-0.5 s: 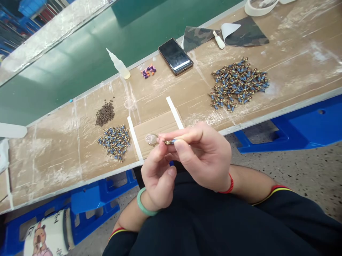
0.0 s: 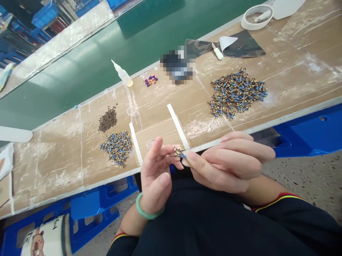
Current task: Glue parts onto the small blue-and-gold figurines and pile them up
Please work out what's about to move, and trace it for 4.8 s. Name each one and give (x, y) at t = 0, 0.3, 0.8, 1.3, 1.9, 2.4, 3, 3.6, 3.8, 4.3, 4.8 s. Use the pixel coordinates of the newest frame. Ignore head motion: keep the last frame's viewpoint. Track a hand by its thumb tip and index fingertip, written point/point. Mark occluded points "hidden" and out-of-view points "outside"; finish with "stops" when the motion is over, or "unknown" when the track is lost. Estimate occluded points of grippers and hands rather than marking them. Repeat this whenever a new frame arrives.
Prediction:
small blue-and-gold figurine: (180, 154) (198, 137) (215, 122) (207, 119) (209, 114) stops
small blue-and-gold figurine: hidden hidden hidden hidden hidden (122, 166) (122, 167) (137, 173) (138, 170) (174, 138) (174, 135)
left hand: (169, 177)/(160, 140) (175, 176)/(178, 145) (141, 155)/(140, 145) (123, 159)/(121, 155) (112, 170)/(107, 168) (124, 168)/(122, 170) (119, 169)/(121, 167) (134, 172)/(141, 169) (123, 177)/(136, 165) (93, 142)/(89, 138) (107, 134)/(106, 134)

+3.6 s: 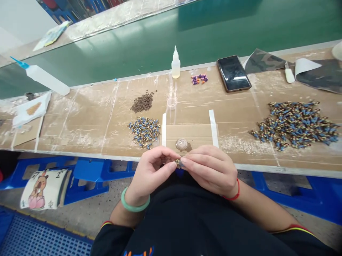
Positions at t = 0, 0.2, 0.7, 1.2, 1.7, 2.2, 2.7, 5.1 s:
small blue-and-gold figurine: (179, 164) (184, 161) (213, 144) (212, 141) (213, 142) (214, 141) (209, 154) (225, 146)
left hand: (182, 162)/(180, 161) (174, 162)/(178, 156) (126, 117)/(124, 111) (136, 114)/(136, 113) (135, 109)/(132, 110) (137, 108)/(135, 112) (220, 177)/(200, 170) (227, 197)/(216, 187)
right hand: (185, 164)/(180, 165) (188, 160)/(184, 160) (215, 146)/(213, 146) (214, 144)/(212, 144) (214, 144)/(212, 144) (217, 144)/(214, 144) (217, 154)/(214, 153) (240, 152)/(214, 149)

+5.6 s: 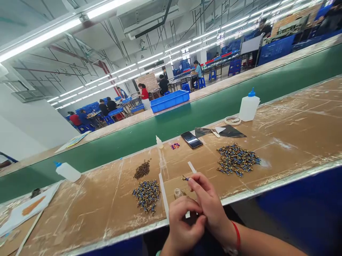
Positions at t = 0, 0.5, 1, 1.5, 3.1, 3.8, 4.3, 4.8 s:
small blue-and-gold figurine: (186, 178) (185, 172) (181, 183) (177, 181) (180, 191) (178, 190) stops
left hand: (207, 215)/(203, 218) (183, 202)/(185, 205) (166, 193)/(170, 201) (161, 192)/(166, 198) (169, 208)/(170, 207) (168, 205)/(170, 206) stops
right hand: (189, 178)/(188, 185) (188, 173)/(186, 177) (184, 182)/(179, 182) (180, 182)/(175, 180) (186, 191)/(178, 194) (185, 189)/(176, 193) stops

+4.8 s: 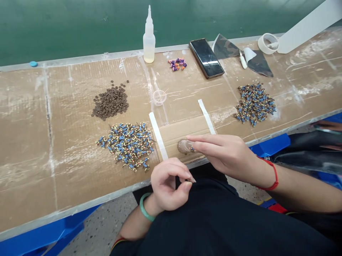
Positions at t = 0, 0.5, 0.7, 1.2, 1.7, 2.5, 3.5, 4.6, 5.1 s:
small blue-and-gold figurine: (191, 148) (190, 148) (190, 148) (190, 148) (207, 149) (309, 213) outside (331, 254) outside
small brown round part: (189, 181) (188, 180) (188, 180) (188, 179) (186, 175) (307, 245) outside (322, 255) outside
left hand: (195, 184)/(191, 181) (195, 184)/(191, 181) (195, 184)/(191, 181) (195, 184)/(191, 181) (193, 178)/(189, 176) outside/(304, 240) outside outside unknown
right hand: (206, 145)/(191, 151) (204, 145)/(189, 151) (203, 145)/(189, 151) (205, 145)/(189, 153) (210, 146)/(206, 152) (337, 221)/(280, 207) unknown

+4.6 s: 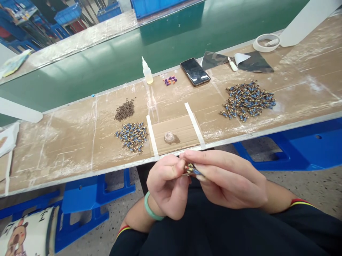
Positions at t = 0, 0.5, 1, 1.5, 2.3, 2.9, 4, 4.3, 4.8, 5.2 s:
small blue-and-gold figurine: (192, 170) (192, 173) (195, 179) (187, 169) (180, 151) (188, 123) (195, 126) (197, 128) (206, 133) (201, 139)
small brown round part: (185, 169) (185, 171) (188, 177) hidden hidden hidden hidden hidden hidden hidden
left hand: (183, 181)/(184, 166) (187, 182)/(192, 171) (190, 186)/(195, 177) (190, 182)/(182, 165) (177, 156)/(176, 147) (191, 136)/(181, 121) (202, 142)/(191, 127) (202, 145)/(192, 130) (206, 143)/(196, 128) (209, 139)/(197, 131)
right hand: (201, 173)/(191, 174) (200, 175)/(190, 178) (202, 180)/(192, 182) (196, 179)/(185, 180) (186, 152)/(182, 150) (193, 123)/(190, 126) (198, 128)/(194, 129) (199, 129)/(195, 131) (209, 137)/(201, 139) (195, 144)/(194, 141)

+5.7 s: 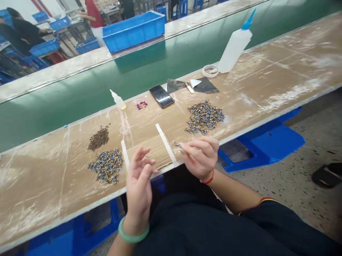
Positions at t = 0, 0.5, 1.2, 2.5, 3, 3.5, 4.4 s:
small blue-and-gold figurine: (178, 145) (199, 136) (189, 132) stops
small blue-and-gold figurine: hidden hidden (107, 185) (137, 177) (142, 182) (164, 155) (170, 148)
left hand: (149, 164)/(143, 152) (109, 178)/(106, 178) (107, 187)/(107, 183) (132, 178)/(138, 179) (135, 183)/(144, 182) (110, 160)/(117, 161) (94, 154)/(98, 155)
right hand: (183, 147)/(179, 146) (200, 139)/(198, 134) (173, 150)/(172, 151) (140, 179)/(136, 183) (146, 180)/(141, 185) (164, 155)/(163, 158) (170, 149)/(169, 149)

